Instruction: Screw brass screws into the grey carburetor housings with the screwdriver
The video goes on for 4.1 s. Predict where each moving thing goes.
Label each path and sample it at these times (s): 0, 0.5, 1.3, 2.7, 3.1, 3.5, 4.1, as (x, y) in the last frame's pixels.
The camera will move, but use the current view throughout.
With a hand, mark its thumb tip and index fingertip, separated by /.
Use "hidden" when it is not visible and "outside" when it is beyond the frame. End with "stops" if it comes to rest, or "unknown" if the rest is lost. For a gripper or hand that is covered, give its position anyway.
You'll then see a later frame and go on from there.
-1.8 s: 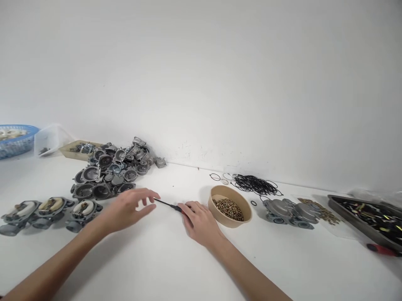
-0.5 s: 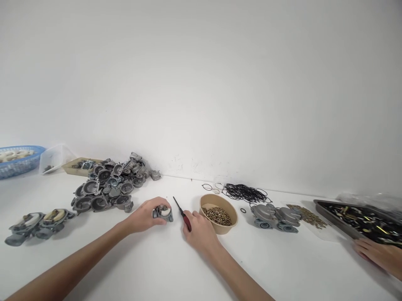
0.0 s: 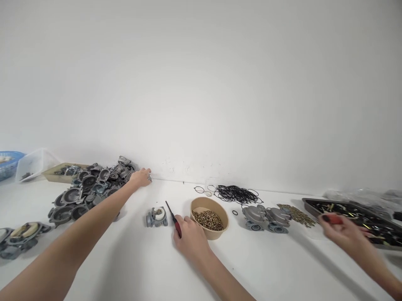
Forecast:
grey carburetor housing: (156, 217) (156, 217) (158, 218) (157, 219) (148, 237) stops
grey carburetor bowl cover: (149, 177) (152, 186) (158, 209) (156, 211) (147, 228) stops
right hand: (178, 230)/(176, 222) (177, 231)/(175, 224) (177, 230)/(175, 223) (200, 214)/(194, 214) (201, 215)/(194, 214) (200, 213)/(195, 215) (167, 226)/(164, 232)

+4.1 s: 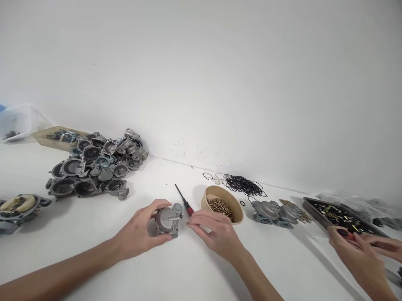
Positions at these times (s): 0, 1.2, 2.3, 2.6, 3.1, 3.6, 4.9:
brass screw: (187, 224) (176, 229) hidden hidden hidden hidden hidden
left hand: (167, 234)/(171, 208) (166, 235)/(171, 209) (166, 245)/(171, 203) (167, 239)/(172, 213) (166, 237)/(174, 209) (166, 235)/(175, 214) (165, 230)/(174, 213)
right hand: (191, 220)/(187, 226) (181, 228)/(174, 233) (217, 198)/(214, 202) (212, 200)/(215, 200) (213, 200)/(215, 198) (212, 201)/(215, 199) (195, 213)/(192, 216)

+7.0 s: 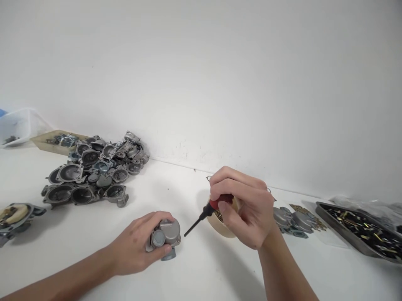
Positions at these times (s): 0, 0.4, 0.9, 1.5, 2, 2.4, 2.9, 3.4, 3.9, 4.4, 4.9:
red and black screwdriver: (208, 210) (199, 213) (193, 213) (196, 216) (195, 216) (195, 215) (195, 218) (196, 221) stops
right hand: (225, 203)/(219, 209) (212, 207)/(206, 213) (196, 208)/(185, 201) (197, 210)/(187, 192) (196, 209)/(182, 196) (191, 215)/(184, 195) (195, 209)/(181, 193) (192, 219)/(183, 202) (193, 215)/(185, 196) (196, 211)/(182, 200) (189, 222)/(183, 199)

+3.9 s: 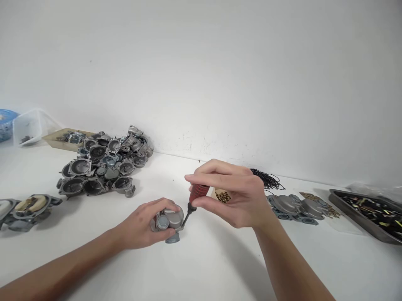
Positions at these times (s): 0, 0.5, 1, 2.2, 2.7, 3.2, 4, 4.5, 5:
right hand: (195, 200)/(185, 181) (198, 196)/(182, 185) (191, 206)/(184, 184) (196, 194)/(184, 175) (198, 191)/(183, 174) (191, 200)/(184, 183) (192, 204)/(179, 185) (189, 210)/(181, 187) (192, 201)/(179, 185)

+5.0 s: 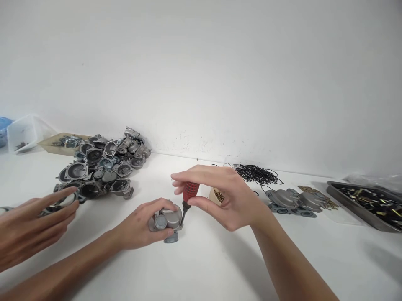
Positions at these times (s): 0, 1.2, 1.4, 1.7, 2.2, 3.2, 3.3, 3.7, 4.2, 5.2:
red and black screwdriver: (188, 200) (189, 199) (188, 199) (192, 200) (190, 201) (190, 197) (189, 197) (188, 196) (204, 184) (186, 206)
left hand: (171, 228)/(174, 215) (168, 229)/(175, 213) (169, 228)/(175, 213) (169, 228)/(175, 213) (169, 228)/(175, 212) (170, 228)/(176, 213) (170, 228)/(176, 213) (171, 228)/(176, 212) (167, 237)/(173, 211) (168, 235)/(174, 217)
right hand: (187, 199)/(172, 183) (182, 196)/(173, 175) (188, 195)/(174, 174) (192, 193)/(178, 186) (195, 194)/(175, 179) (184, 194)/(182, 186) (183, 194)/(183, 187) (180, 193)/(183, 190) (202, 174)/(204, 161) (181, 202)/(174, 188)

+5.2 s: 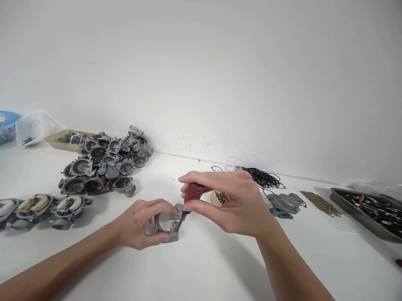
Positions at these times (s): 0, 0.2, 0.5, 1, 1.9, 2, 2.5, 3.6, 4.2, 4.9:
red and black screwdriver: (188, 205) (188, 205) (186, 206) (185, 206) (187, 206) (185, 206) (184, 208) (188, 207) (184, 201) (199, 186)
grey carburetor housing: (165, 225) (165, 225) (165, 225) (165, 225) (165, 225) (165, 225) (165, 225) (165, 225) (164, 223) (162, 210)
grey carburetor bowl cover: (167, 221) (167, 221) (167, 221) (167, 221) (167, 221) (167, 221) (167, 221) (168, 221) (166, 218) (163, 206)
left hand: (169, 234)/(174, 216) (169, 233)/(174, 217) (170, 239)/(175, 215) (170, 240)/(176, 215) (169, 239)/(175, 216) (169, 239)/(175, 216) (169, 241)/(175, 217) (169, 240)/(175, 217) (168, 236)/(174, 213) (167, 221)/(170, 195)
right hand: (183, 201)/(177, 187) (185, 201)/(175, 185) (188, 203)/(175, 187) (189, 197)/(171, 182) (181, 214)/(175, 193) (184, 208)/(171, 190) (185, 209)/(169, 196) (182, 211)/(176, 195) (180, 199)/(174, 194) (200, 182)/(201, 171)

